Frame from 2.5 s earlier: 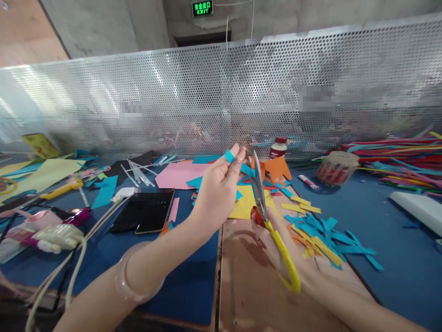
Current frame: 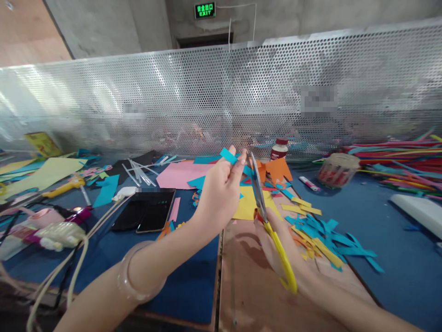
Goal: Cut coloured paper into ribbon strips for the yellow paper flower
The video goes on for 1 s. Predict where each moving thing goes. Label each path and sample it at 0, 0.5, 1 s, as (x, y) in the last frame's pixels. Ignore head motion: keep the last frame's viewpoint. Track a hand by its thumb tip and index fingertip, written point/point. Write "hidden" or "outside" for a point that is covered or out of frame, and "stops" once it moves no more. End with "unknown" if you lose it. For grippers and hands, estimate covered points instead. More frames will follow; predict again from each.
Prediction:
blue paper strip: (235, 161) (235, 161) (218, 157)
left hand: (249, 159)/(251, 157) (247, 157)/(250, 151) (229, 155)/(231, 152)

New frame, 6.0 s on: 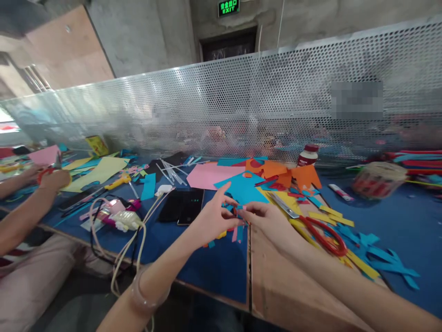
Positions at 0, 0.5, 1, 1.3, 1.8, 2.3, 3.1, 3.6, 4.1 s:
left hand: (246, 221)/(231, 183) (236, 217)/(228, 193) (236, 217)/(228, 195) (237, 219)/(229, 195) (234, 217)/(227, 195) (236, 219)/(229, 196) (237, 221)/(230, 198) (237, 221)/(231, 199) (237, 221)/(235, 214)
right hand: (238, 209)/(241, 217) (230, 205)/(234, 211) (229, 205)/(231, 212) (229, 206)/(231, 211) (227, 241)/(232, 245) (231, 238)/(236, 248) (231, 240)/(233, 249) stops

